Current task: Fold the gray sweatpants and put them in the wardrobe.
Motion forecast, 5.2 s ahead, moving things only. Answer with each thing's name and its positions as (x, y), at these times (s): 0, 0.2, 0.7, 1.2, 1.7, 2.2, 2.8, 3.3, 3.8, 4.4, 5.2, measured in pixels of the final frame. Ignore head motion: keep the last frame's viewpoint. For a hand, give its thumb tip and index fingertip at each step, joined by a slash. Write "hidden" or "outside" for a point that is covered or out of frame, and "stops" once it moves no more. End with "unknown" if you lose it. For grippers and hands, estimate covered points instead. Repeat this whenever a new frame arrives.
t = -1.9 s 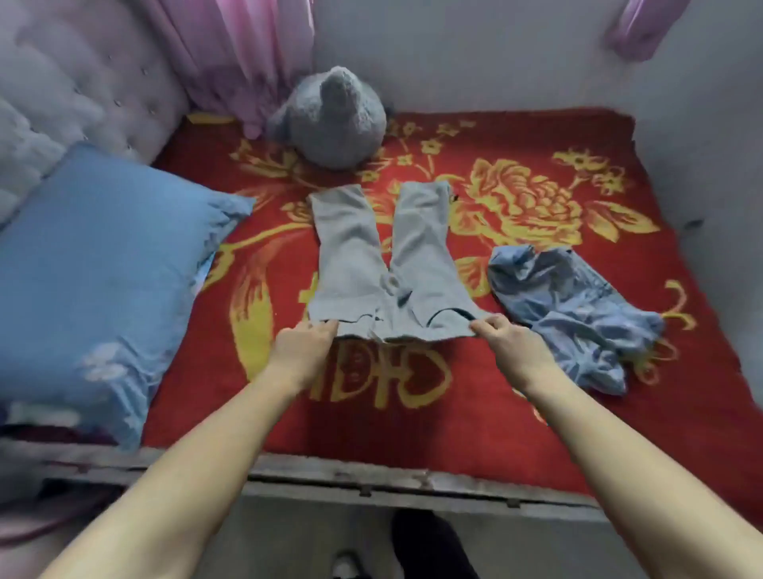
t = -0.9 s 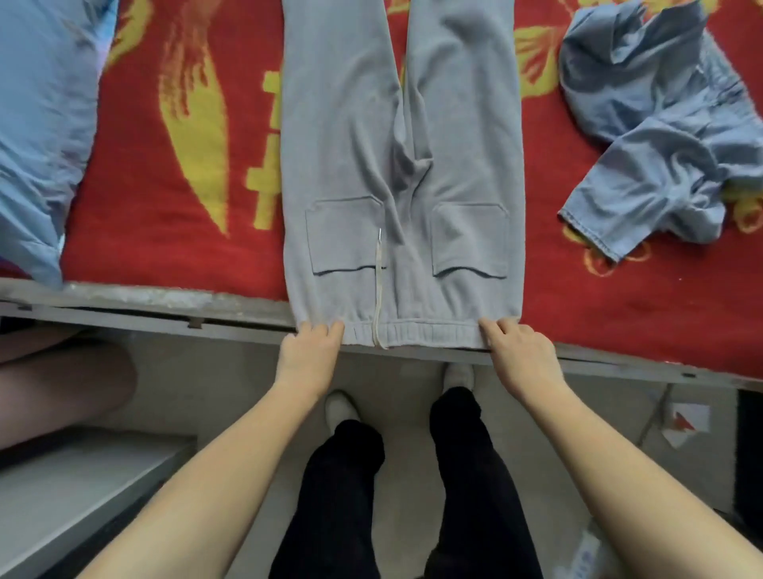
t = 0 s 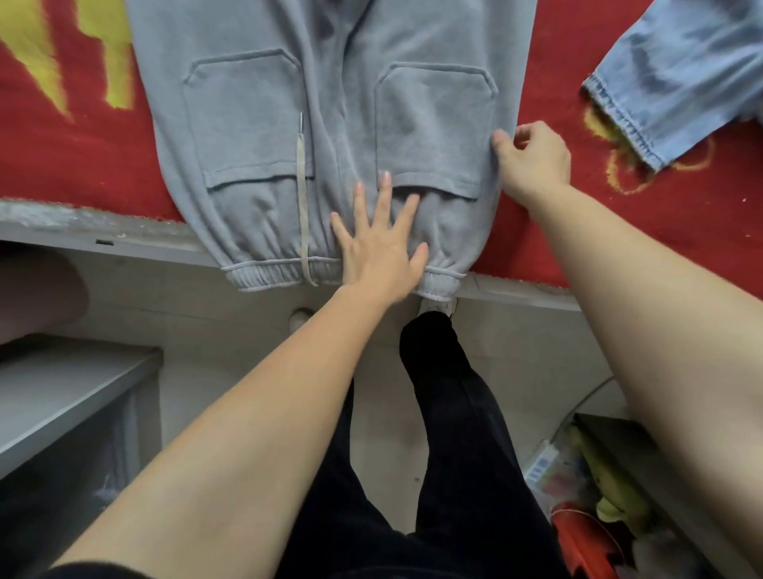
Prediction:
gray sweatpants: (340, 101) (352, 110) (353, 101) outside (234, 18) (235, 45) (252, 108) outside outside outside outside
left hand: (425, 243)/(412, 193) (467, 257)/(442, 205) (502, 235)/(480, 216) (361, 232)/(350, 224) (205, 237)/(197, 234) (208, 247)/(202, 250) (230, 291)/(227, 293) (177, 202)/(158, 181) outside outside outside
right hand: (498, 131)/(510, 138) (529, 151)/(531, 164) (538, 68)/(533, 74) outside (138, 25)/outside (144, 67)/(164, 40) (308, 251)/(323, 255) (328, 171)/(347, 174) outside outside outside

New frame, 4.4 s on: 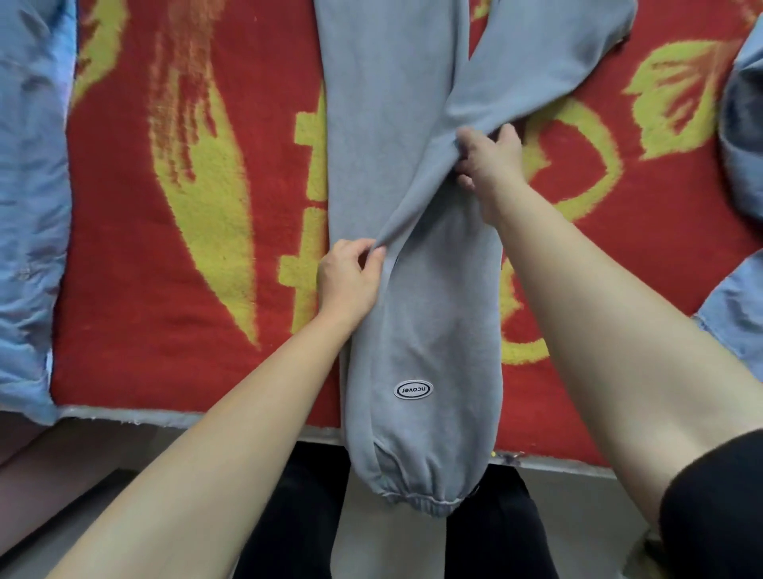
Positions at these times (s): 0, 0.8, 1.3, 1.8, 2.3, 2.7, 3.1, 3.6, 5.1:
gray sweatpants: (423, 239) (410, 203) (409, 163) (403, 138) (409, 187) (408, 221) (409, 244) (420, 315) (422, 292)
left hand: (378, 250)/(375, 261) (346, 209)/(337, 202) (325, 86)/(288, 44) (316, 87)/(290, 47) (304, 66)/(287, 41) (357, 169)/(349, 129) (370, 191)/(357, 155) (373, 434)/(339, 419) (374, 345)/(366, 328)
right hand: (460, 133)/(471, 133) (390, 87)/(418, 95) outside outside (381, 41)/(385, 0) (439, 166)/(453, 125) (434, 187)/(456, 147) (449, 425)/(502, 416) (482, 332)/(470, 340)

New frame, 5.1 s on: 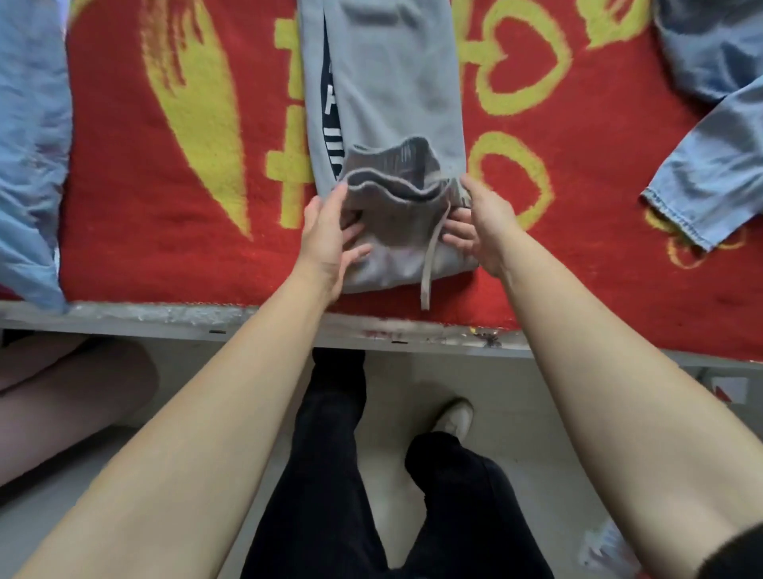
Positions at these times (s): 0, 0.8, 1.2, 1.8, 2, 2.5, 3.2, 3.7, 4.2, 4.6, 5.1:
gray sweatpants: (393, 143) (393, 143) (390, 128) (397, 195) (388, 163) (386, 157) (391, 168) (394, 169) (406, 209) (403, 204) (400, 216)
left hand: (352, 188)/(347, 195) (357, 273)/(377, 213) (360, 309)/(365, 264) (346, 269)/(337, 237) (339, 176)/(322, 166) (345, 156)/(329, 163) (375, 302)/(360, 224) (361, 296)/(369, 240) (349, 251)/(358, 242) (371, 166)/(355, 164) (372, 206)/(353, 181)
right hand: (450, 181)/(441, 196) (443, 265)/(430, 209) (445, 288)/(436, 255) (451, 236)/(443, 209) (431, 153)/(447, 119) (421, 147)/(454, 134) (413, 282)/(413, 216) (453, 272)/(419, 227) (451, 224)/(436, 211) (414, 166)/(416, 123) (401, 204)/(425, 170)

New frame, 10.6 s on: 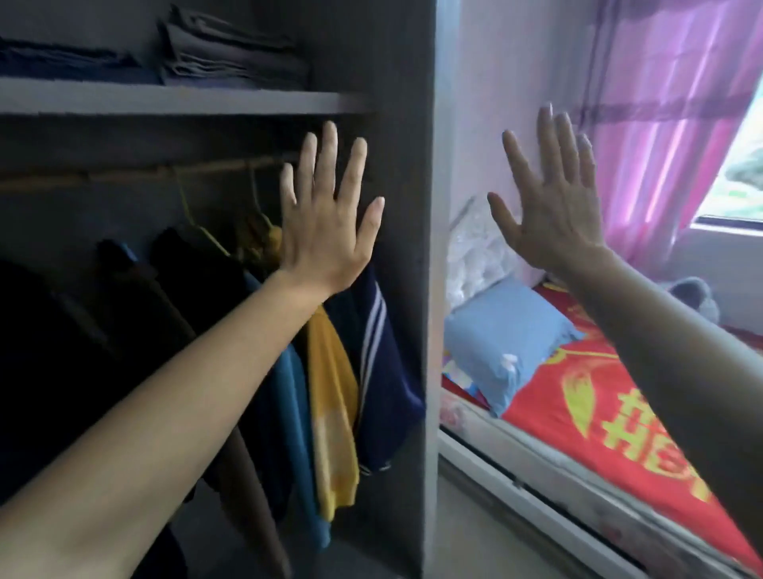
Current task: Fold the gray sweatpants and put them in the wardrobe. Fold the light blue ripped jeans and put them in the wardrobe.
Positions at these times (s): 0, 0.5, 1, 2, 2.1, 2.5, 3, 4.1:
left hand: (378, 201)/(354, 145) outside outside outside outside outside outside outside
right hand: (497, 191)/(514, 132) outside outside outside outside outside outside outside

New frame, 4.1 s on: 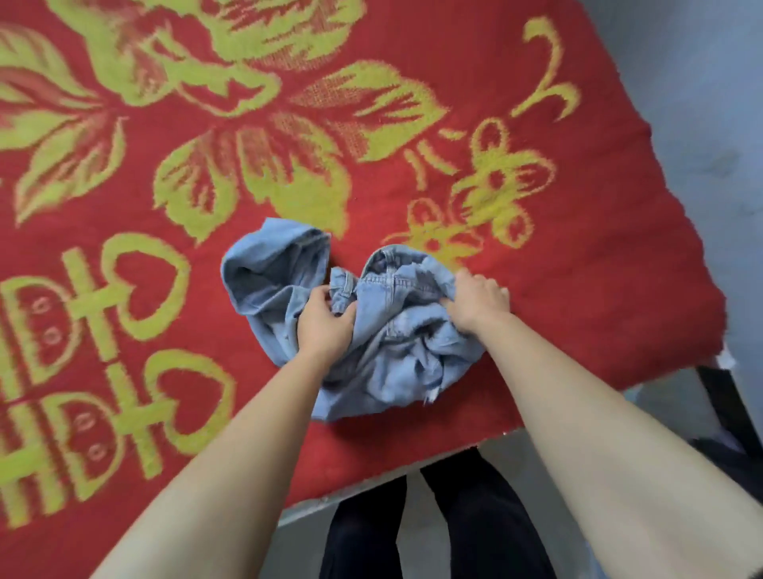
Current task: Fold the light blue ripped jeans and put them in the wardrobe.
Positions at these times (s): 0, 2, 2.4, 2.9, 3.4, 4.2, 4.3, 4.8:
light blue ripped jeans: (364, 322) hidden (149, 161) (256, 256) (318, 323) (321, 333) stops

